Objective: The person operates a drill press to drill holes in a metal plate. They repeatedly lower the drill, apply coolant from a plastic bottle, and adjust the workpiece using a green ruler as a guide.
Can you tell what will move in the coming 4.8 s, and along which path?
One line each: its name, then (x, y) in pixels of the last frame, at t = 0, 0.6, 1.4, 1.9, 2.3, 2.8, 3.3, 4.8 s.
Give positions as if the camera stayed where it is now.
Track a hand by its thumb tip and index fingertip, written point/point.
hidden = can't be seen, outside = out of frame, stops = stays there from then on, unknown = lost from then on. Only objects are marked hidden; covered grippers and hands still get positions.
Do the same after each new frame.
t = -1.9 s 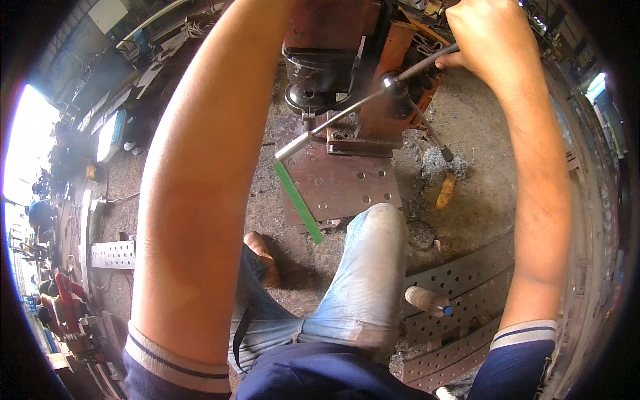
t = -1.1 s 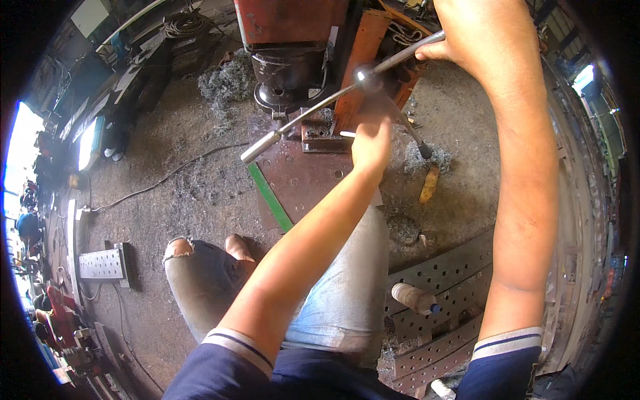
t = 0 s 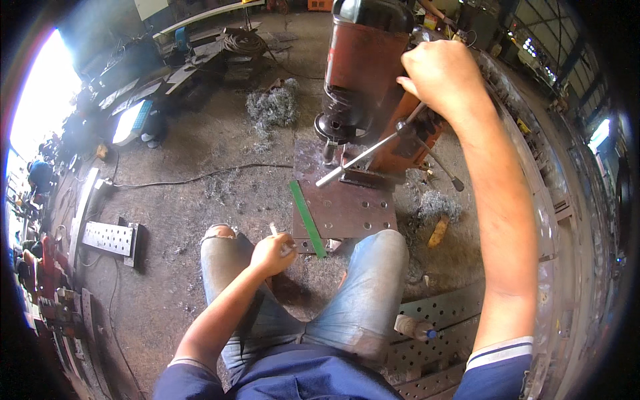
clear plastic bottle with blue cap: (414, 328) (414, 328) (419, 326) (459, 282) (368, 241) (317, 247) (319, 228) (319, 232)
white cigarette: (274, 231) (269, 239) (276, 244) (277, 244) (268, 246) (265, 252) (275, 242) (280, 244)
left hand: (295, 251)/(290, 245) (284, 259)/(279, 253) (287, 265)/(281, 260) (286, 268)/(283, 258) (279, 269)/(275, 260) (285, 273)/(281, 266) (291, 263)/(285, 258) (292, 265)/(287, 258)
right hand: (406, 80)/(423, 70) (408, 199)/(423, 183) (413, 318)/(420, 327) (454, 285)/(458, 284) (405, 231)/(375, 222) (329, 226)/(313, 235) (326, 218)/(317, 225) (326, 220)/(318, 226)

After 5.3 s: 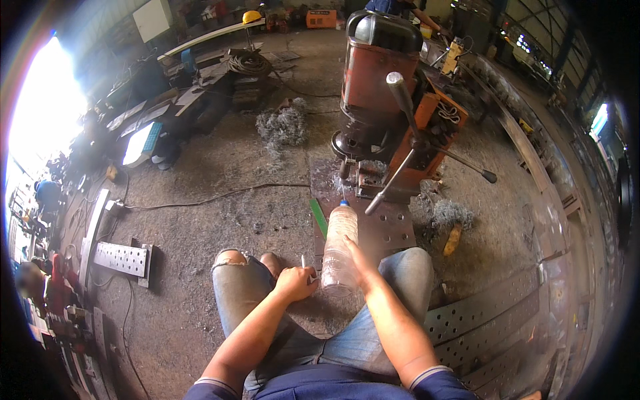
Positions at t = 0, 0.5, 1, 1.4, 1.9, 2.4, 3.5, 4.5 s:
white cigarette: (304, 262) (304, 263) (304, 262) (305, 263) (304, 264) (282, 248) hidden hidden
left hand: (316, 282)/(310, 277) (316, 283)/(310, 276) (317, 284)/(311, 277) (318, 285)/(311, 278) (317, 285)/(311, 278) (317, 265)/(313, 258) unknown

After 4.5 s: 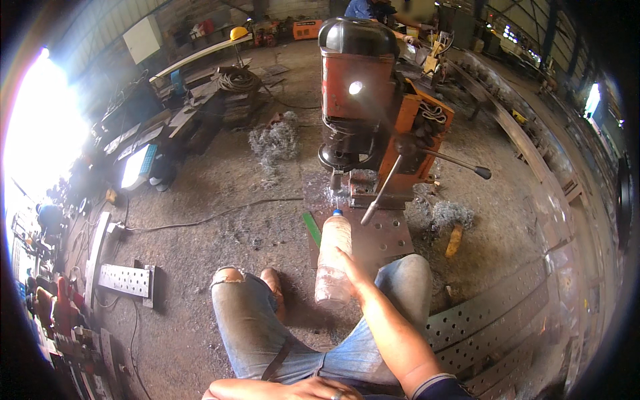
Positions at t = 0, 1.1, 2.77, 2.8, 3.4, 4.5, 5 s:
white cigarette: hidden (280, 246) (285, 258) (285, 255) (283, 262) (285, 262) (286, 255)
left hand: outside (281, 255)/(275, 237) (287, 265)/(288, 263) stops

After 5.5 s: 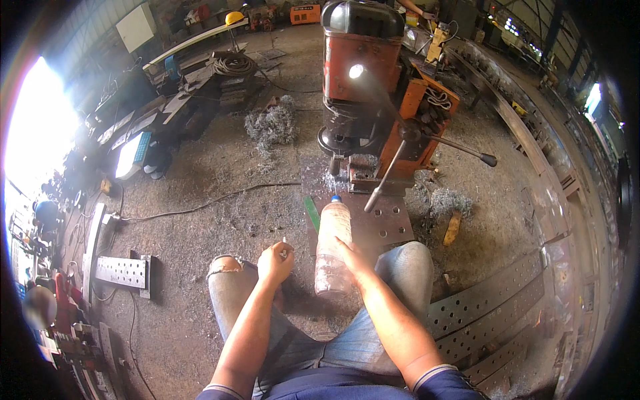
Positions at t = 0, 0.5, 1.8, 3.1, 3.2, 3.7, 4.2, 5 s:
white cigarette: (284, 243) (285, 194) (361, 26) (356, 34) (356, 35) (355, 37) (353, 39) (350, 41)
left hand: (290, 253)/(290, 251) (296, 207)/(294, 202) (365, 58)/(379, 36) (360, 58)/(374, 37) (361, 58)/(374, 37) (360, 55)/(374, 37) (356, 60)/(371, 38) (358, 59)/(368, 39)

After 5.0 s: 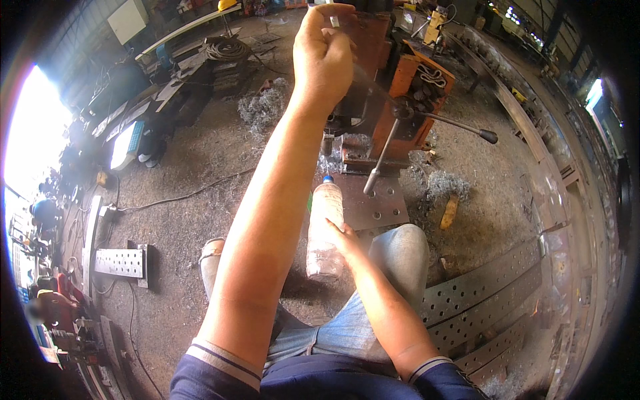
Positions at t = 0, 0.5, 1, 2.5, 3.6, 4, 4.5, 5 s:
white cigarette: (333, 15) (332, 16) (330, 17) (325, 20) (321, 23) (320, 24) stops
left hand: (343, 33)/(352, 13) (341, 36)/(350, 15) (340, 34)/(349, 15) (333, 37)/(343, 18) (329, 40)/(339, 20) (326, 42)/(337, 22) stops

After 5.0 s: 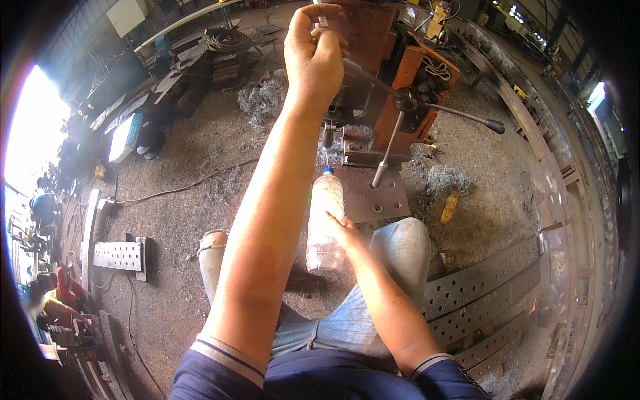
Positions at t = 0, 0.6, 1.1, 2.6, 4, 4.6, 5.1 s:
left hand: (329, 31)/(339, 12) (326, 33)/(337, 14) (325, 34)/(334, 14) (323, 35)/(331, 16) (317, 42)/(325, 21) (323, 40)/(336, 20) (322, 45)/(329, 26)

